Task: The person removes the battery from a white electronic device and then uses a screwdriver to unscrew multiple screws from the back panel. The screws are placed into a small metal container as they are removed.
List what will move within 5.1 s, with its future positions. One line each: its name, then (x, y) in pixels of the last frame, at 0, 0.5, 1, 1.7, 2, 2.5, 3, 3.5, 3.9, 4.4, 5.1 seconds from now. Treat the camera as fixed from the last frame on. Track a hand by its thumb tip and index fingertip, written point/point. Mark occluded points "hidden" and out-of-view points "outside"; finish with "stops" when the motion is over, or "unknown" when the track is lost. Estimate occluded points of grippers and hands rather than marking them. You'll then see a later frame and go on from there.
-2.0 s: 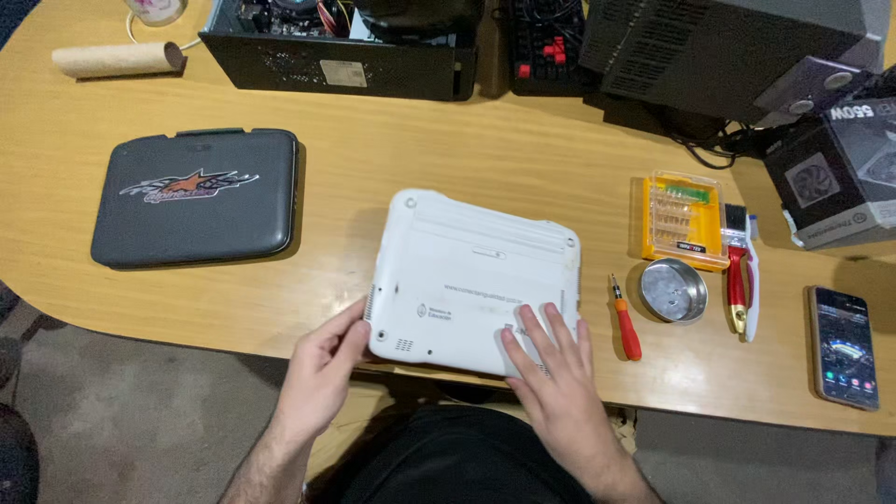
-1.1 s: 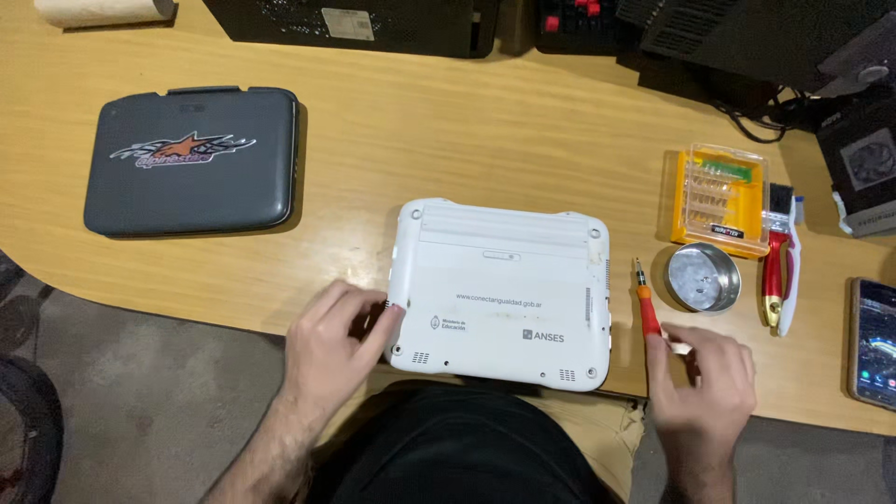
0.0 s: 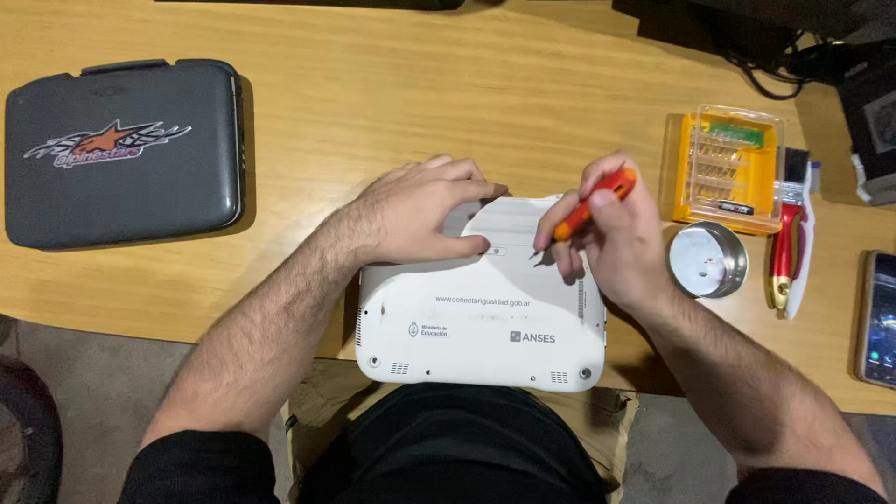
red and orange screwdriver: (587, 210) (586, 221) (587, 228) (541, 301) (539, 297) (546, 299) (549, 311) (556, 304) (555, 287) (561, 242) (583, 215)
white laptop battery: (490, 220) (490, 220) (495, 219) (487, 221) (489, 221) (499, 213) (373, 95) (360, 109) (341, 103) stops
small metal screwdriver bit: (533, 256) (548, 275) (533, 265) (513, 246) (514, 247) (525, 237) (522, 251) (525, 251) (512, 240) (524, 238) (540, 236)
left hand: (484, 247)/(493, 201) (493, 255)/(497, 199) (502, 255)/(502, 192) (503, 252)/(498, 203) (506, 254)/(499, 204) (504, 227)/(483, 210) (392, 102)/(347, 104) (384, 128)/(333, 98) (448, 146)/(434, 149) (480, 211)/(477, 210) (480, 229)/(480, 229)
right hand: (601, 187)/(590, 186) (569, 207)/(574, 200) (574, 215)/(583, 209) (531, 278)/(537, 298) (520, 283)/(534, 304) (524, 283)/(536, 299) (528, 290)/(536, 293) (532, 278)/(537, 287) (524, 276)/(551, 265) (537, 250)/(573, 232) (557, 231)/(621, 188)

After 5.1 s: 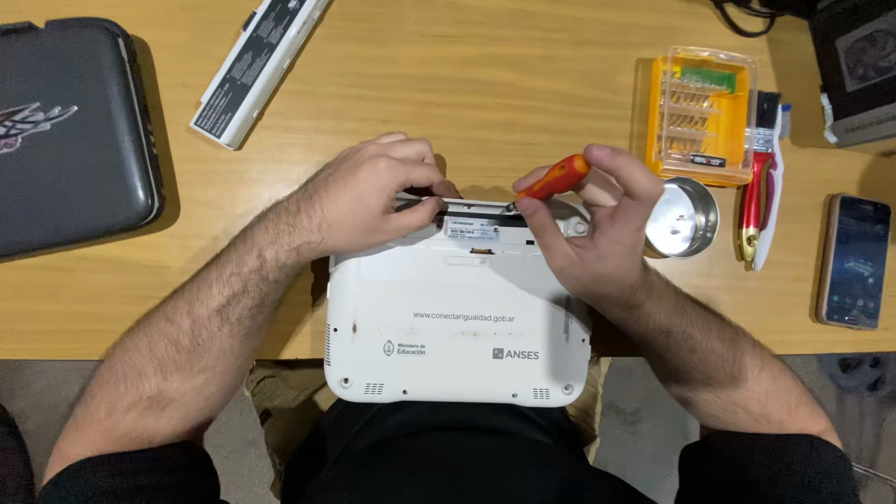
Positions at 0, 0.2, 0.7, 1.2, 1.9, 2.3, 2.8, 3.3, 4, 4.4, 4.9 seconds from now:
red and orange screwdriver: (552, 182) (566, 176) (551, 194) (540, 197) (542, 191) (561, 184) (527, 204) (496, 257) (479, 272) (409, 177) (402, 208)
yellow bit case with clear lid: (701, 118) (701, 118) (701, 118) (701, 118) (701, 118) (701, 118) (701, 118) (701, 118) (695, 103) (554, 204) (495, 267)
small metal screwdriver bit: (505, 209) (513, 205) (511, 202) (503, 202) (503, 203) (502, 205) (454, 212) (473, 208) (500, 202) (470, 192) (434, 181)
left hand: (441, 202)/(440, 202) (432, 202)/(433, 202) (431, 201)/(432, 197) (431, 201)/(439, 198) (435, 202)/(439, 197) (431, 202)/(434, 197) (473, 221)/(465, 210) (496, 217)/(502, 214) (498, 228)/(496, 225) (444, 161)/(423, 174) (435, 250)/(413, 222)
right hand: (524, 199)/(592, 148) (540, 186)/(608, 140) (528, 207)/(578, 178) (521, 210)/(560, 180) (524, 201)/(560, 179) (534, 191)/(600, 167) (518, 212)/(566, 214) (525, 253)/(546, 215) (654, 130)/(720, 62) (565, 258)/(564, 175) (501, 331)/(491, 289)

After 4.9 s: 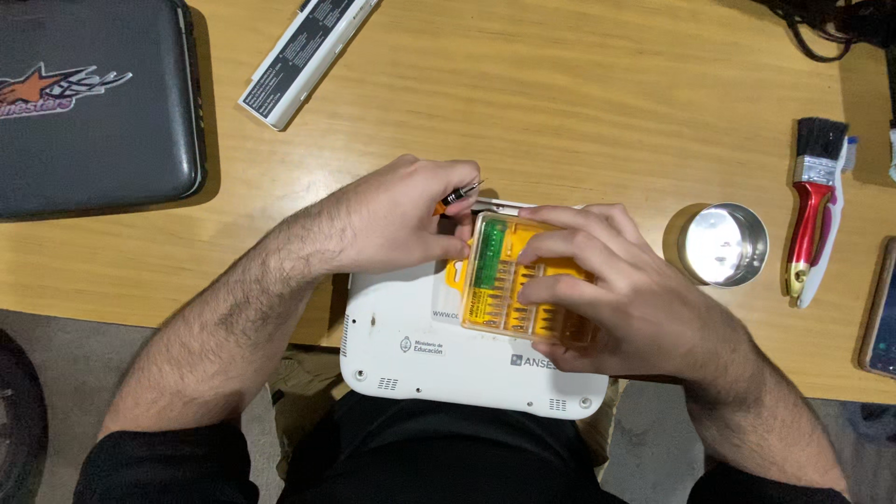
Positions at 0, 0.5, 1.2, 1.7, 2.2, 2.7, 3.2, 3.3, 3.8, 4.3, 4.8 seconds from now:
red and orange screwdriver: (440, 207) (407, 194) (382, 186) (460, 214) (557, 248) (568, 233) (600, 225) (591, 230) (583, 237) (573, 239) (566, 243)
yellow bit case with clear lid: (529, 277) (496, 277) (477, 281) stops
small metal screwdriver bit: (476, 183) (445, 175) (428, 164) (464, 187) (506, 216) (505, 213) (518, 235) (521, 247) hidden hidden hidden
left hand: (468, 253)/(450, 223) (425, 235)/(412, 218) (401, 222)/(398, 205) (479, 253)/(544, 268) (516, 232)/(525, 215) (506, 215)/(502, 207) (516, 233)/(510, 223) (521, 256)/(510, 241) (520, 293)/(527, 309) (519, 310)/(513, 317) (533, 290)/(516, 311)
right hand: (528, 343)/(523, 300) (624, 377)/(704, 179) (642, 319)/(610, 255) (545, 274)/(564, 223) (542, 266)/(550, 253) (556, 246)/(547, 215) (588, 240)/(589, 210) (579, 240)/(578, 218) (576, 231)/(562, 220) (577, 235)/(555, 220) (574, 242)/(549, 225)

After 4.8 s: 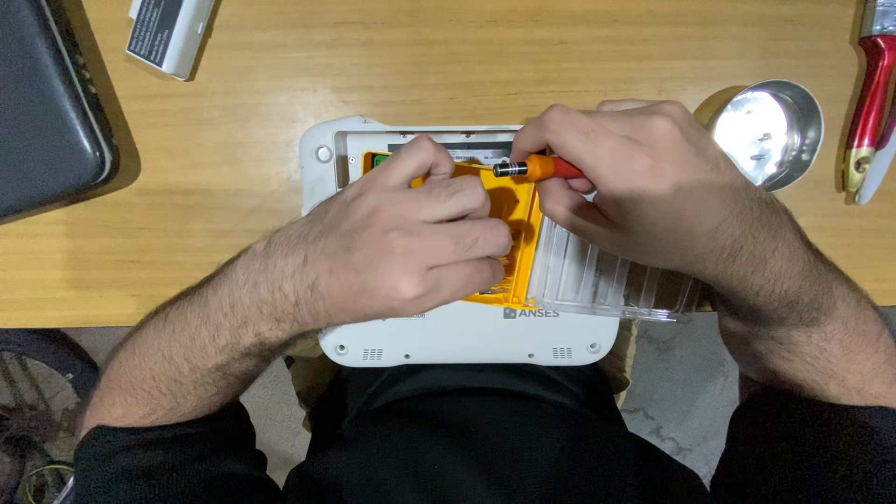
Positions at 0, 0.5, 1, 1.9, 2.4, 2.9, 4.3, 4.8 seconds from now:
red and orange screwdriver: (554, 168) (552, 170) (561, 168) hidden hidden (546, 256) (551, 169) (547, 170)
left hand: (509, 240)/(494, 266) (512, 277)/(492, 275) (508, 261)/(489, 259) (501, 246)/(471, 268) (512, 258)/(484, 263) (494, 231)/(484, 263) (381, 192)/(363, 198) (380, 265)/(359, 257)
right hand: (565, 164)/(531, 149) (562, 159)/(526, 156) (552, 165)/(532, 154) (531, 268)/(566, 268) (531, 271)/(562, 270) (545, 259)/(567, 254) (534, 197)/(515, 147) (529, 178)/(507, 148)

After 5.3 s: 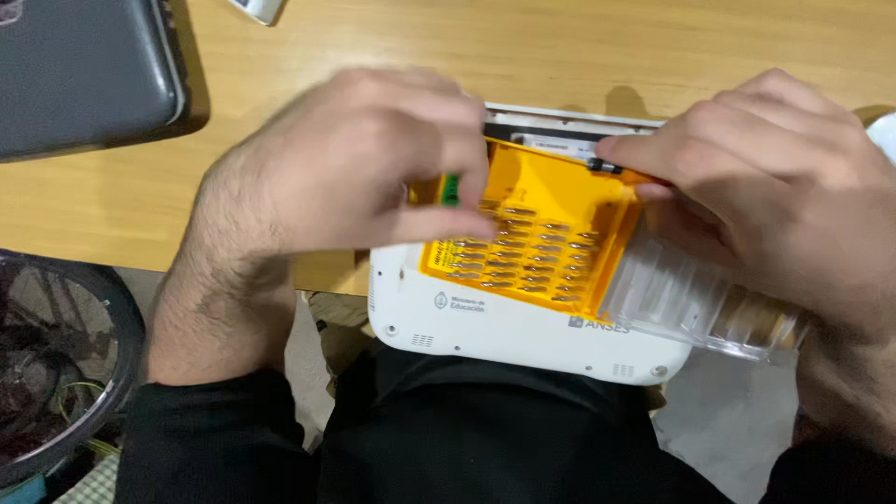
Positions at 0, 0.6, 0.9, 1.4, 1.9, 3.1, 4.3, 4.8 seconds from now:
red and orange screwdriver: (647, 179) (645, 184) (638, 181) (637, 181) (642, 177) (644, 178) (676, 195) (657, 253)
left hand: (498, 244)/(460, 202) (545, 298)/(541, 223) (542, 306)/(551, 226) (546, 290)/(558, 237) (508, 193)/(505, 192) (506, 233)/(508, 203) (542, 192)/(537, 194) (541, 187)/(538, 190)
right hand: (630, 183)/(614, 150) (626, 180)/(615, 157) (644, 168)/(616, 153) (642, 168)/(612, 156) (624, 173)/(604, 149) (626, 172)/(602, 147) (630, 209)/(622, 170) (617, 262)/(607, 213)

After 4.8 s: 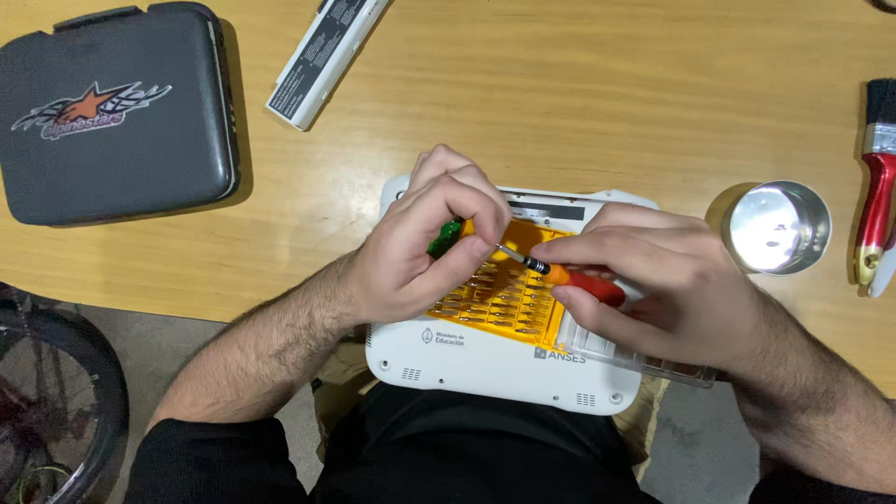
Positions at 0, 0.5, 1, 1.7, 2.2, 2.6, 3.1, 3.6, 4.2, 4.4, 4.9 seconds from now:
red and orange screwdriver: (578, 281) (570, 285) (726, 308) (729, 409) hidden hidden hidden (756, 109) (632, 195) (670, 193) (633, 206)
yellow bit case with clear lid: (497, 280) (497, 280) (489, 274) (495, 290) (498, 295) (503, 293) (596, 235) (695, 97) (709, 80) stops
small metal screwdriver bit: (510, 252) (516, 261) (671, 299) (824, 420) hidden hidden hidden (754, 71) (572, 165) (585, 207) (581, 208)
left hand: (489, 233)/(488, 236) (503, 246)/(503, 252) (442, 335)/(467, 206) (457, 353)/(447, 232) (453, 366)/(421, 216) (457, 350)/(450, 234) (528, 269)/(583, 141) (478, 190)/(487, 178) (542, 212)/(551, 189) (552, 214)/(537, 199) (547, 211)/(535, 205)
right hand: (553, 290)/(541, 254) (559, 298)/(531, 261) (681, 313)/(680, 316) (799, 442)/(753, 414) (604, 375)/(605, 392) (524, 370)/(571, 322) (602, 307)/(660, 225) (681, 171)/(758, 101) (621, 205)/(578, 139) (636, 208)/(645, 175) (602, 227)/(666, 192)

